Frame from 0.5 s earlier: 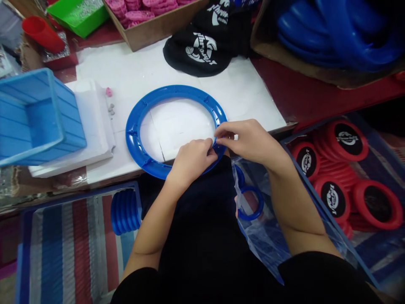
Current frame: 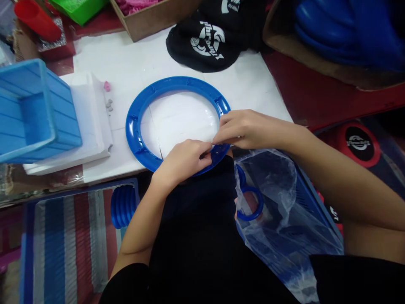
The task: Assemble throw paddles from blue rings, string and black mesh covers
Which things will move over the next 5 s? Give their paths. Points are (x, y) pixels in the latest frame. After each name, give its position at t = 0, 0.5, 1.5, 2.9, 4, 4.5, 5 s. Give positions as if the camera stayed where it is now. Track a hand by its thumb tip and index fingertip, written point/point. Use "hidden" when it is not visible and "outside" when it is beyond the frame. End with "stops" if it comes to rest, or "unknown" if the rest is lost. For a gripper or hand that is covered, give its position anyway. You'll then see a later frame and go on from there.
blue plastic ring: (178, 126) (181, 125) (177, 130) (131, 61) (194, 139) (195, 137) (186, 137)
black mesh cover with white logo: (204, 42) (204, 42) (204, 42) (204, 42) (196, 42) (219, 2) (221, 22)
left hand: (208, 156)/(205, 163) (208, 155)/(205, 161) (211, 158)/(205, 160) outside/(26, 93) (212, 190)/(223, 160) (202, 176)/(209, 152) (216, 172)/(210, 144)
right hand: (220, 141)/(217, 150) (227, 147)/(216, 147) (237, 140)/(221, 138) (243, 122)/(238, 122) (205, 57)/(204, 56) (223, 12)/(219, 16) (225, 40)/(230, 34)

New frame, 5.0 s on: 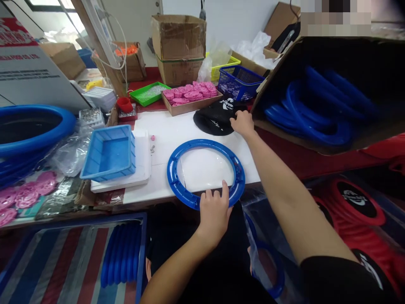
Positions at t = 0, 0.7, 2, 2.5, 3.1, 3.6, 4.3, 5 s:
blue plastic ring: (206, 174) (198, 174) (200, 173) (200, 173) (195, 173) (193, 174) (195, 177) (200, 162)
black mesh cover with white logo: (227, 112) (209, 165) (198, 161) (202, 171) (198, 169) (199, 170) (200, 161) (200, 161)
left hand: (229, 205)/(224, 180) (208, 181)/(198, 164) (199, 179)/(191, 172) (191, 168)/(183, 166) (192, 185)/(180, 175) (186, 181)/(190, 165) (225, 189)/(226, 184) (218, 180)/(220, 184)
right hand: (229, 120)/(232, 117) (199, 160)/(197, 162) (212, 148)/(203, 147) (208, 173)/(202, 163) (210, 154)/(203, 151) (229, 161)/(225, 157) (236, 175)/(232, 176) (224, 174)/(223, 168)

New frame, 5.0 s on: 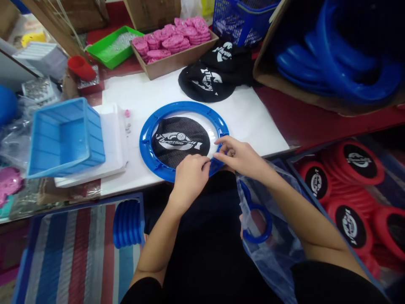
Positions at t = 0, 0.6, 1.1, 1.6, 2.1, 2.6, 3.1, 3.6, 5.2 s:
left hand: (207, 162)/(211, 165) (207, 162)/(209, 166) (208, 162)/(216, 156) (207, 166)/(217, 155) (215, 155)/(216, 158) (216, 155)/(214, 159) (218, 155)/(216, 158) stops
right hand: (214, 155)/(213, 147) (220, 152)/(219, 154) (220, 150)/(220, 153) (222, 150)/(225, 154) (222, 151)/(224, 154) (222, 152)/(226, 154) (224, 144)/(224, 150) (223, 145)/(222, 151) (230, 151)/(225, 152)

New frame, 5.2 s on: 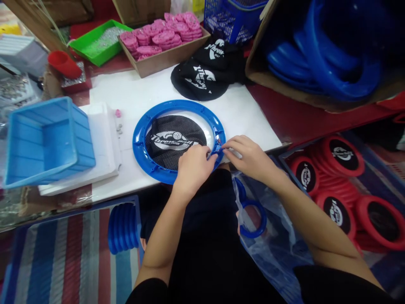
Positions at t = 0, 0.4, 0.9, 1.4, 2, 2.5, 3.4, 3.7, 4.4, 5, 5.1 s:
blue plastic ring: (179, 142) (178, 143) (180, 144) (186, 148) (190, 148) stops
black mesh cover with white logo: (175, 142) (176, 142) (88, 119) (145, 127) (180, 132) (182, 131) (176, 82) (187, 155) (182, 165) (182, 143) (183, 145)
left hand: (214, 155)/(212, 159) (171, 144)/(174, 141) (51, 87)/(72, 90) unknown
right hand: (225, 150)/(220, 151) (212, 171)/(207, 165) (210, 177)/(204, 177) (227, 142)/(226, 146) (192, 132)/(193, 132) (190, 119)/(194, 123) (209, 41)/(215, 50) (212, 156)/(216, 162) (196, 141)/(193, 144) (204, 145)/(202, 142) (206, 145)/(203, 143)

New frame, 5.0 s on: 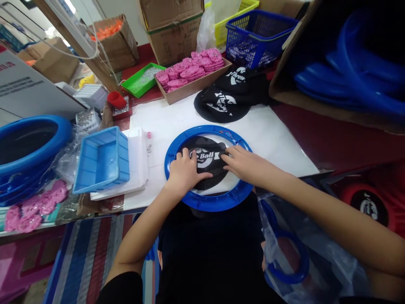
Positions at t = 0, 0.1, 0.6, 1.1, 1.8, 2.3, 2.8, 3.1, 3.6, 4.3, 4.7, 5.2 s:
blue plastic ring: (209, 168) (209, 168) (206, 174) (206, 173) (206, 179) (205, 178) (203, 165) (204, 164) (206, 167) stops
black mesh cover with white logo: (202, 162) (204, 164) (203, 170) (206, 169) (207, 176) (203, 176) (201, 164) (201, 163) (203, 164) stops
left hand: (212, 174)/(194, 152) (213, 178)/(195, 153) (205, 171)/(202, 159) (210, 186)/(217, 159) (210, 171)/(213, 154) (189, 151)/(194, 152) (190, 141)/(193, 141) (190, 140)/(192, 140) (191, 139)/(194, 141) (190, 140)/(197, 139) (191, 141)/(197, 140) (196, 141)/(197, 144)
right hand: (225, 166)/(223, 163) (227, 166)/(223, 163) (227, 168)/(218, 164) (236, 156)/(235, 143) (221, 149)/(215, 147) (215, 151)/(212, 156) (210, 142)/(199, 141) (213, 142)/(200, 143) (213, 144)/(202, 142) (214, 143)/(204, 141) stops

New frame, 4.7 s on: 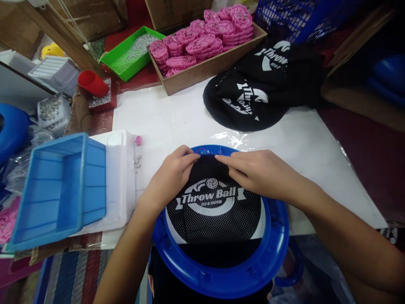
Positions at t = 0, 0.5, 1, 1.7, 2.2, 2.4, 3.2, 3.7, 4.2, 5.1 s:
left hand: (195, 160)/(204, 159) (203, 160)/(204, 163) (207, 155)/(204, 159) (207, 157)/(209, 156) (206, 158)/(209, 155) (206, 159)/(209, 155) (200, 161)/(208, 156) (202, 160)/(207, 159) (197, 160)/(216, 153) (202, 157)/(207, 158)
right hand: (231, 165)/(214, 158) (232, 163)/(218, 156) (232, 166)/(224, 162) (235, 166)/(228, 166) (235, 167)/(226, 164) (236, 167)/(226, 164) (235, 165)/(224, 163) (235, 165)/(224, 163) (235, 165)/(225, 164) (231, 159)/(222, 160)

